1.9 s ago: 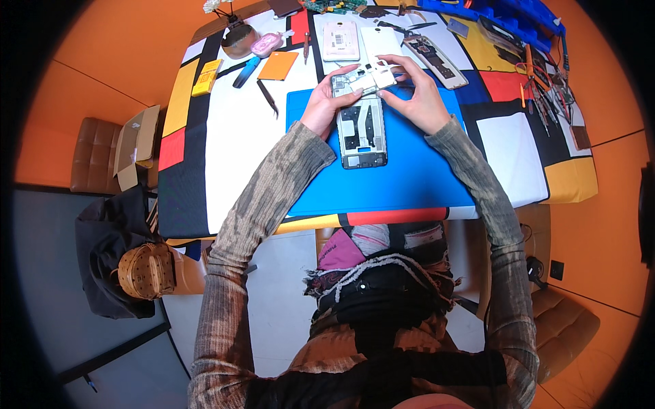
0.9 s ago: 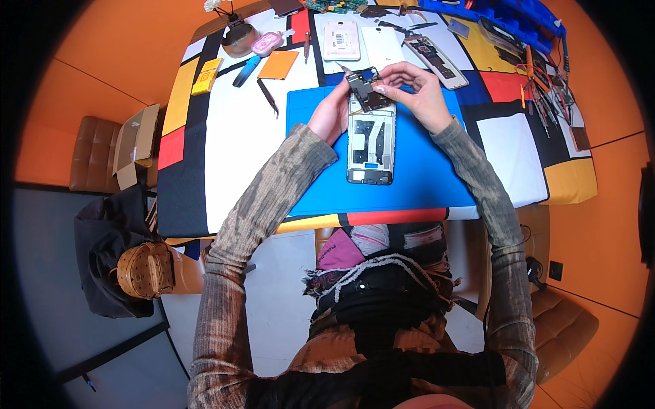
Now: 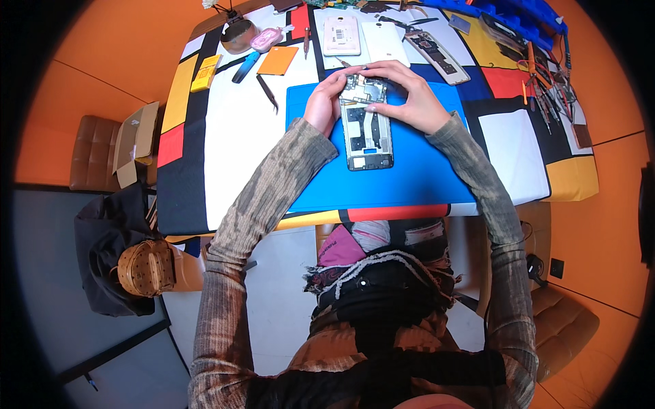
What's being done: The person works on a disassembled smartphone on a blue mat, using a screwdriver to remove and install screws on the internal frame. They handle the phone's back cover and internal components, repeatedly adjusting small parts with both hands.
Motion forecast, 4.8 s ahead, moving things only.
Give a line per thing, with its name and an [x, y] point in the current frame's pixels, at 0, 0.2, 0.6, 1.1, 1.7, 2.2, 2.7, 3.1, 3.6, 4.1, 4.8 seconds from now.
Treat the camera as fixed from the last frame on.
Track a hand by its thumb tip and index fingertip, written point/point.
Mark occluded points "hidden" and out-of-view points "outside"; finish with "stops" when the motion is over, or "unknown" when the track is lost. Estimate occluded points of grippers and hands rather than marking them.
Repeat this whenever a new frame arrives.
open smartphone frame: [366, 125] [366, 123] [366, 121] [368, 119] [372, 118] [373, 117] [372, 117] [370, 110] [369, 111] [363, 127] [363, 139]
phone circuit board: [363, 90] [363, 89] [362, 85] [364, 83] [371, 83] [374, 82] [371, 81] [372, 74] [370, 75] [365, 95] [362, 107]
precision screwdriver: [345, 63] [345, 63] [345, 63] [345, 63] [345, 63] [345, 63] [345, 63] [345, 63] [345, 63] [345, 63] [353, 76]
left hand: [343, 74]/[361, 68] [345, 74]/[359, 68] [348, 74]/[355, 62] [367, 87]/[361, 56] [357, 73]/[363, 65] [350, 71]/[360, 72] [350, 71]/[359, 72] [366, 83]/[364, 74] [359, 76]/[362, 73] [356, 86]/[336, 104] [345, 79]/[337, 108]
right hand: [373, 105]/[368, 72] [375, 104]/[368, 74] [374, 101]/[369, 65] [380, 84]/[391, 109] [383, 84]/[376, 101] [382, 82]/[379, 98] [384, 77]/[376, 87] [382, 81]/[373, 75] [381, 83]/[371, 78] [408, 64]/[400, 84] [378, 93]/[382, 82]

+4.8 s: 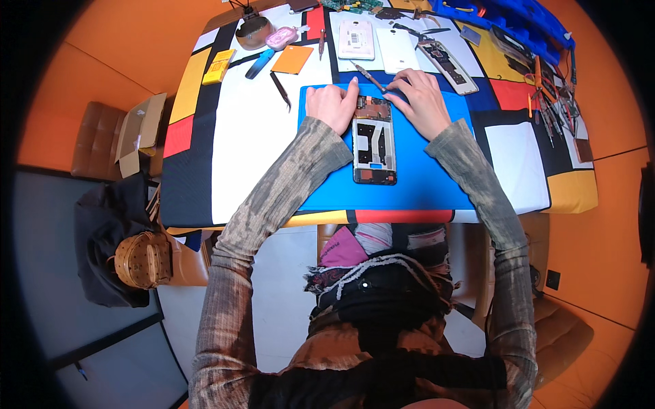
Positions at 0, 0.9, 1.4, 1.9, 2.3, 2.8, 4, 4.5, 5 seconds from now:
precision screwdriver: [372, 79] [382, 76] [459, 77] [460, 73] [459, 73] [458, 74] [446, 81] stops
right hand: [389, 98]/[394, 88] [384, 89]/[383, 80] [442, 58]/[440, 57] [438, 59]/[442, 58] [435, 60]/[439, 59] [437, 58]/[439, 57] [409, 73]/[416, 85] [410, 73]/[411, 86] [411, 73]/[411, 83]

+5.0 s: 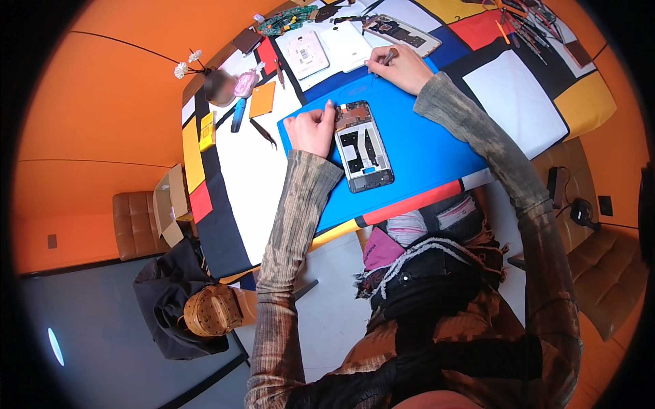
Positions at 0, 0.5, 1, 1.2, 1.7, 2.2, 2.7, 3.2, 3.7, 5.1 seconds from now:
precision screwdriver: [386, 61] [387, 58] [387, 58] [381, 66] [374, 77] [374, 77] [375, 77] [383, 67] [376, 72] [373, 77]
left hand: [334, 102]/[325, 121] [334, 102]/[325, 122] [338, 101]/[328, 122] [352, 110]/[341, 115] [363, 119]/[354, 117] [362, 119]/[354, 116] [362, 118]/[354, 116] [358, 113]/[350, 103] [369, 119]/[362, 100] [368, 120]/[366, 108]
right hand: [367, 61]/[374, 69] [368, 55]/[378, 69] [364, 54]/[374, 72] [355, 66]/[368, 84] [347, 81]/[362, 95] unknown

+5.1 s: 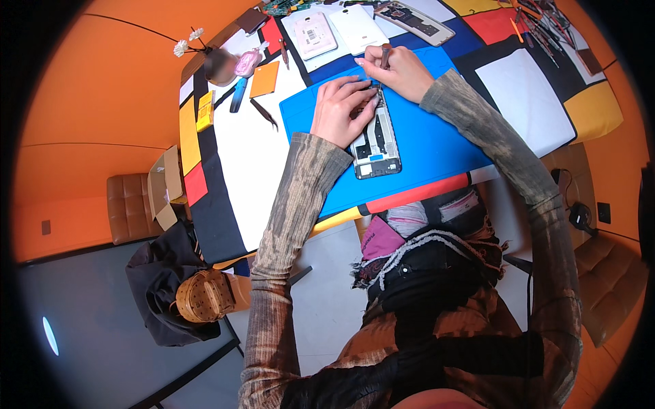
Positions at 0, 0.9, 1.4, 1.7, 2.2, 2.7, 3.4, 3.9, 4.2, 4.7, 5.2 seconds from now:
precision screwdriver: [384, 61] [378, 63] [378, 59] [375, 56] [376, 56] [377, 59] [398, 44] [401, 43] [398, 43] [384, 58] [383, 57]
left hand: [375, 106]/[373, 93] [374, 108]/[376, 97] [373, 108]/[377, 97] [374, 109]/[376, 97] [373, 107]/[375, 97] [372, 107]/[376, 97] [376, 106]/[375, 94] [357, 93]/[354, 77] [358, 91]/[351, 79] [364, 96]/[360, 93] [365, 95]/[359, 92]
right hand: [359, 63]/[375, 68] [358, 67]/[353, 51] [360, 65]/[353, 36] [370, 59]/[356, 44] [374, 58]/[373, 50] [374, 63]/[375, 56] [389, 42]/[394, 33] [398, 32]/[405, 26] [390, 37]/[399, 30] [375, 52]/[384, 44] [372, 51]/[389, 44]

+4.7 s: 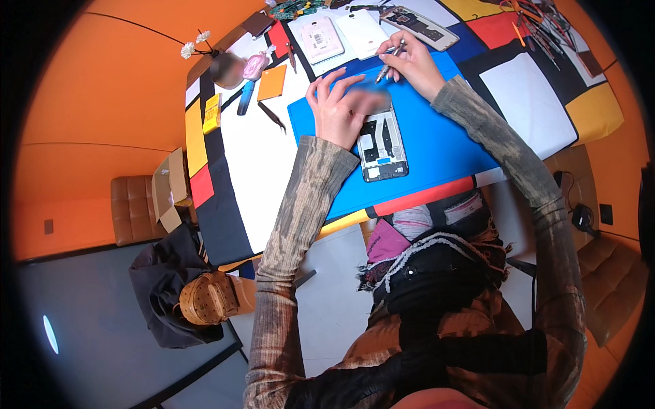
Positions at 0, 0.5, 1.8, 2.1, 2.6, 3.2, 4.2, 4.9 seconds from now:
precision screwdriver: [390, 62] [389, 62] [384, 65] [383, 65] [383, 65] [376, 64] [377, 72] [380, 71]
left hand: [371, 100]/[367, 97] [372, 99]/[366, 96] [362, 99]/[364, 90] [363, 100]/[366, 90] [363, 100]/[367, 90] [364, 99]/[365, 89] [363, 96]/[364, 84] [361, 92]/[358, 73]
right hand: [381, 56]/[390, 48] [378, 55]/[395, 49] [381, 63]/[389, 55] [380, 66]/[385, 57] [379, 67]/[385, 57] [374, 69]/[374, 55] [369, 73]/[368, 59] [372, 69]/[373, 56]

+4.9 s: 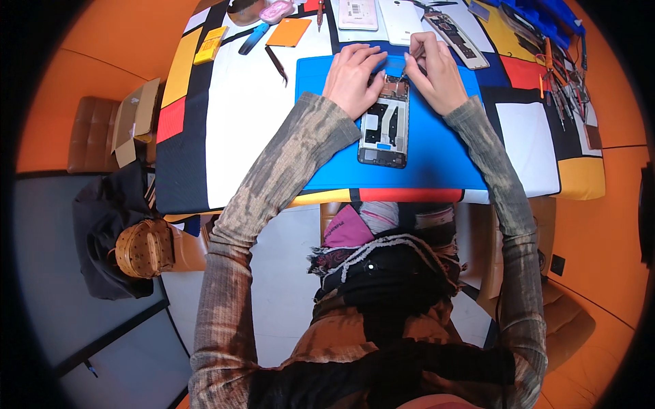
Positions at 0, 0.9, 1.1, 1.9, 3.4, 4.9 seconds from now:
precision screwdriver: [411, 61] [411, 61] [417, 58] [417, 58] [453, 51] [425, 56]
left hand: [380, 73]/[384, 55] [382, 71]/[383, 54] [382, 71]/[383, 54] [382, 72]/[381, 57] [379, 73]/[362, 47] [390, 88]/[388, 73]
right hand: [405, 57]/[412, 46] [407, 57]/[413, 42] [408, 58]/[415, 43] [409, 56]/[421, 47] [454, 44]/[463, 38] [422, 45]/[436, 44]

